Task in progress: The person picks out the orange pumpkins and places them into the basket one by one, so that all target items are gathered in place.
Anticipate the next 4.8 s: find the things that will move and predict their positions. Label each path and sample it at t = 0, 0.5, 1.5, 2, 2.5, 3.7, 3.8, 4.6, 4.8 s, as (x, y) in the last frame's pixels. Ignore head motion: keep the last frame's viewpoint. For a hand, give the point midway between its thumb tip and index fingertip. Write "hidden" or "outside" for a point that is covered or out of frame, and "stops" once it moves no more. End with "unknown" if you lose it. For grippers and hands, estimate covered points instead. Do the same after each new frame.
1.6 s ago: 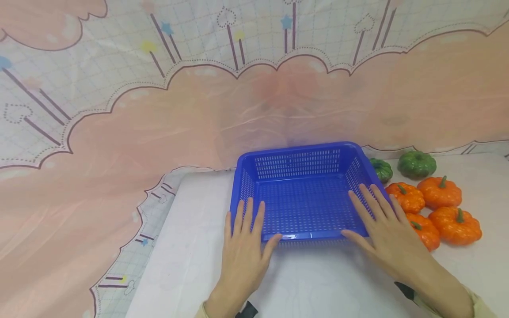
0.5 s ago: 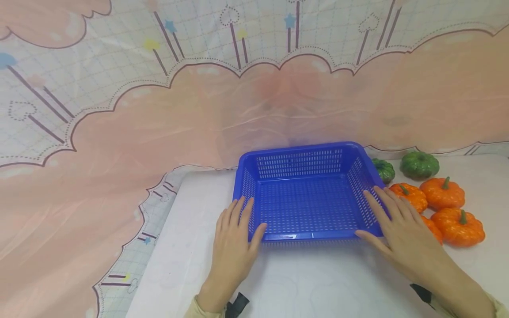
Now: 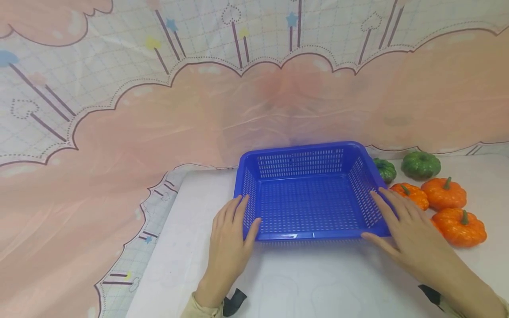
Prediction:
small orange pumpkin: (424, 231) (424, 231) (424, 231) (424, 231) (424, 231) (416, 230) (415, 230) (413, 228) (412, 227)
left hand: (247, 207) (242, 204) (233, 201) stops
right hand: (361, 213) (367, 216) (385, 220) (390, 221) (398, 225) (405, 232) stops

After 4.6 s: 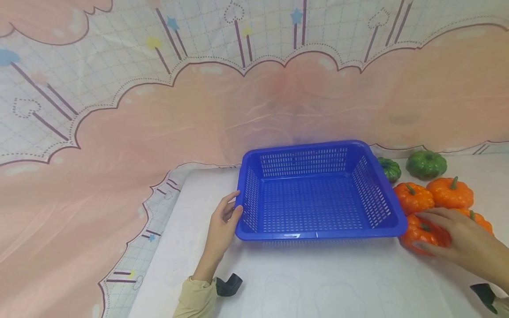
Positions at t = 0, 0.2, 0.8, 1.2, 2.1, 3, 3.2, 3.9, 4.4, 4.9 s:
small orange pumpkin: (422, 232) (422, 231) (424, 225) (425, 220) (426, 209) (426, 200) (424, 197) (411, 191) (397, 187) (382, 185)
right hand: (411, 233) (410, 232) (412, 226) (413, 220) (414, 210) (414, 200) (412, 198) (399, 191) (384, 187) (370, 186)

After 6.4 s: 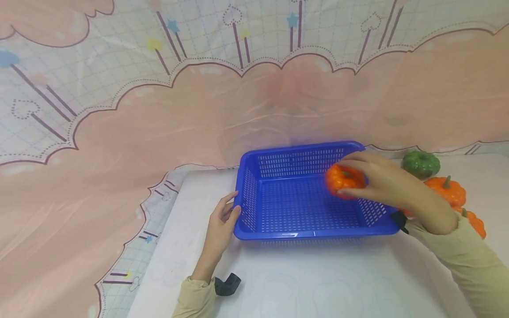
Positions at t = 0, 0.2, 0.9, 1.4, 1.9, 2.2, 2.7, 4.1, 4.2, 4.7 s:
small orange pumpkin: (346, 180) (343, 180) (335, 179) (329, 179) (321, 181) (316, 184) (312, 184) (299, 181) stops
right hand: (333, 182) (330, 180) (322, 179) (316, 179) (308, 182) (304, 185) (300, 183) (287, 179) stops

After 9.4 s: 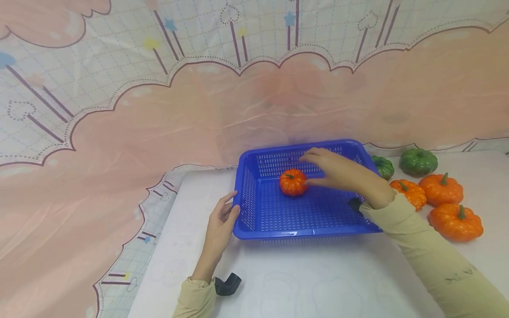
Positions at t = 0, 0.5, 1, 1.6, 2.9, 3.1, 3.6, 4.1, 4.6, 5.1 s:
right hand: (297, 173) (307, 172) (316, 171) (326, 170) (348, 170) (351, 171) (361, 173) (371, 176) (380, 176) (386, 178)

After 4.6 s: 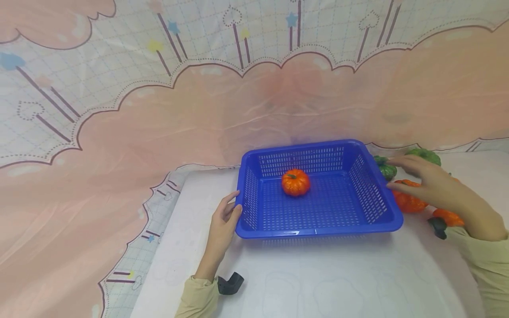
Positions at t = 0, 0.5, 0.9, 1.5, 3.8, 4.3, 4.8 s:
small orange pumpkin: (409, 197) (409, 197) (409, 197) (409, 197) (406, 191) (406, 186) (405, 185)
right hand: (383, 176) (388, 178) (391, 182) (393, 185) (394, 186) (393, 180) (394, 176)

